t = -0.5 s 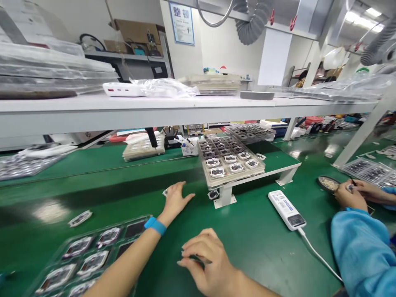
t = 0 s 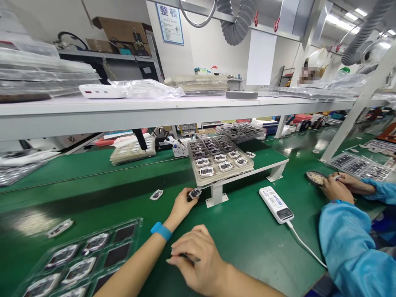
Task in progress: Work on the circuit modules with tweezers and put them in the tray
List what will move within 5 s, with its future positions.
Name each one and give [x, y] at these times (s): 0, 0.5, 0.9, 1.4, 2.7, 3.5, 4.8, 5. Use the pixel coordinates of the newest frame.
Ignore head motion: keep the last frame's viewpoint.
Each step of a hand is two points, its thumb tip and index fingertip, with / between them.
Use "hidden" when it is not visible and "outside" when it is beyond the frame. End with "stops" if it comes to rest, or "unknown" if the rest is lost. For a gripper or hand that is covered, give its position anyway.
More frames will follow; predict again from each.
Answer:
white circuit module: [194, 194] [152, 273] [145, 286] [142, 285] [149, 275] [147, 274] [151, 274] [152, 275]
metal tweezers: [187, 257] [192, 250] [180, 264] [178, 268] [187, 240] stops
left hand: [200, 194]/[197, 191] [173, 274]/[174, 254] [170, 291]/[174, 267] [168, 287]/[172, 261] [166, 272]/[170, 261] [164, 272]/[168, 259] [159, 268]/[170, 261] [160, 271]/[171, 262]
right hand: [169, 260]/[172, 258] [171, 260]/[170, 261] [160, 275]/[157, 280] [156, 280]/[156, 283] [169, 250]/[177, 250] [169, 254]/[175, 252] stops

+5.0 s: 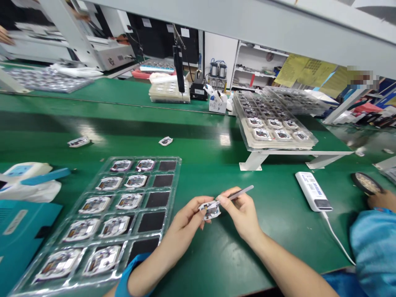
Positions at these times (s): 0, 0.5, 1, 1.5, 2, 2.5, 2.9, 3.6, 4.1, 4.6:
white circuit module: [210, 210] [211, 211] [210, 212] [207, 215] [204, 218] [206, 219] [205, 218] [206, 216] stops
metal tweezers: [236, 195] [236, 195] [237, 196] [237, 200] [239, 225] [237, 204] stops
left hand: [209, 207]/[214, 203] [211, 213]/[215, 204] [210, 205]/[214, 203] [208, 200]/[210, 210] [208, 203]/[208, 210] [211, 206]/[210, 215] [212, 205]/[210, 214] [213, 209]/[212, 210] [213, 206]/[211, 208] [212, 205]/[210, 208]
right hand: [219, 197]/[221, 199] [219, 198]/[222, 199] [218, 199]/[221, 199] [218, 204]/[220, 204] [214, 221]/[211, 226] [216, 208]/[218, 209] [218, 206]/[220, 206] [219, 204]/[222, 204] [218, 205]/[220, 205] [218, 206]/[220, 207]

